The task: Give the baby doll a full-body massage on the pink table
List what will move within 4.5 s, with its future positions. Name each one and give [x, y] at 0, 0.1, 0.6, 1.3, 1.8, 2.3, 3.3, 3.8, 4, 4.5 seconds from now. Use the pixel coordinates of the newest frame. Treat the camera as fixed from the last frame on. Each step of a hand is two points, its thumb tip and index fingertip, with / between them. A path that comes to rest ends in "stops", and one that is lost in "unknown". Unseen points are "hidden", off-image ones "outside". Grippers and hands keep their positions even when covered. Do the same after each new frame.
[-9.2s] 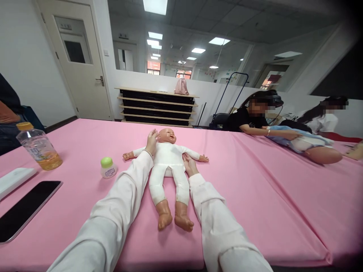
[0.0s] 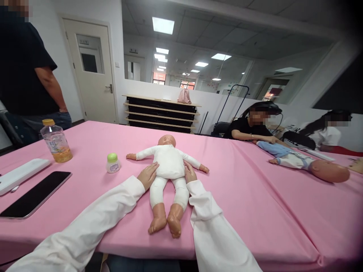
small lotion bottle with green cap: [113, 163] [113, 163] [113, 163] [112, 164] [146, 158] [165, 177] [137, 163] stops
left hand: [155, 173]/[160, 166] [154, 175]/[158, 167] [150, 180]/[157, 169] [118, 160]/[102, 158] [143, 162]/[141, 156] [153, 177]/[159, 173] [169, 205]/[177, 189] [169, 203]/[178, 193] stops
right hand: [182, 166]/[182, 161] [181, 165]/[181, 161] [181, 166]/[182, 161] [176, 160]/[169, 158] [175, 166]/[160, 171] [175, 169]/[160, 170] [176, 166]/[156, 171] [178, 168]/[157, 170] [179, 167]/[159, 169] [181, 166]/[162, 166]

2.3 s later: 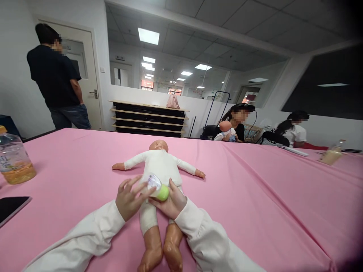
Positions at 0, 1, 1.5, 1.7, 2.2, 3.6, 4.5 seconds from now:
small lotion bottle with green cap: [157, 188] [121, 174] stops
left hand: [143, 190]/[150, 184] [165, 225]/[173, 204] [164, 224]/[175, 208] [163, 222]/[174, 206] [165, 223]/[176, 207] [162, 179]/[168, 171] [162, 178]/[165, 178]
right hand: [169, 177]/[151, 180] [171, 174]/[146, 183] [172, 176]/[148, 181] [174, 175]/[150, 180] [176, 174]/[153, 176] [165, 185]/[157, 178] [166, 181]/[162, 181]

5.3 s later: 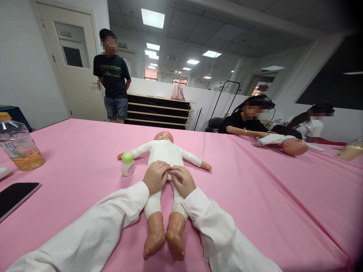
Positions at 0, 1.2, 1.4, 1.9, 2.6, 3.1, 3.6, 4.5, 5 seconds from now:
left hand: [166, 171]/[173, 169] [163, 168]/[167, 164] [163, 171]/[169, 172] [162, 167]/[166, 164] [164, 170]/[170, 163] [165, 171]/[170, 169] [163, 167]/[165, 162] [165, 169]/[168, 167] [167, 175]/[175, 172]
right hand: [173, 174]/[168, 173] [175, 171]/[176, 164] [174, 173]/[170, 171] [173, 174]/[174, 165] [174, 174]/[171, 164] [175, 174]/[169, 172] [175, 172]/[177, 165] [175, 171]/[177, 168] [175, 173]/[173, 164]

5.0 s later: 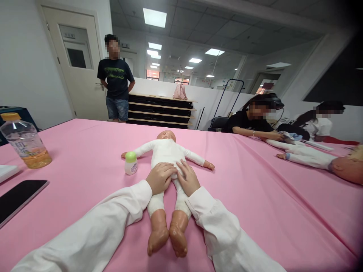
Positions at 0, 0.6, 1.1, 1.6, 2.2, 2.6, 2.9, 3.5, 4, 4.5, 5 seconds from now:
left hand: [170, 174]/[178, 171] [168, 171]/[174, 171] [166, 168]/[169, 165] [169, 170]/[176, 165] [167, 170]/[172, 169] [167, 167]/[169, 160] [164, 166]/[166, 164] [168, 162]/[172, 160] [170, 152]/[173, 146] [167, 154]/[170, 151] [170, 156]/[174, 149]
right hand: [178, 172]/[176, 163] [178, 172]/[172, 170] [179, 171]/[179, 165] [176, 172]/[172, 164] [175, 172]/[173, 170] [174, 172]/[178, 161] [175, 172]/[177, 167] [178, 163]/[173, 162] [172, 152]/[173, 145] [176, 154]/[170, 153] [177, 156]/[175, 150]

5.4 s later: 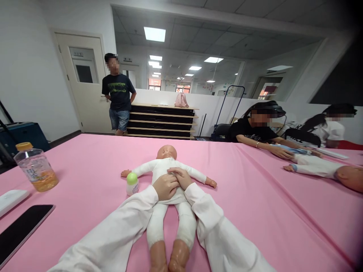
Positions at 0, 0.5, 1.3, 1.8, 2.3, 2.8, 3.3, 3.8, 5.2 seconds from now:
left hand: [176, 187]/[180, 188] [175, 186]/[181, 188] [164, 174]/[170, 169] [168, 178]/[173, 180] [167, 173]/[172, 165] [163, 166]/[156, 159] [162, 168]/[159, 160] [154, 161]/[154, 154] [165, 167]/[165, 160]
right hand: [175, 172]/[167, 172] [167, 168]/[161, 164] [176, 165]/[171, 163] [171, 166]/[165, 160] [175, 164]/[171, 159] [168, 166]/[164, 159] [172, 169]/[174, 160] [185, 164]/[183, 158] [170, 169]/[171, 161]

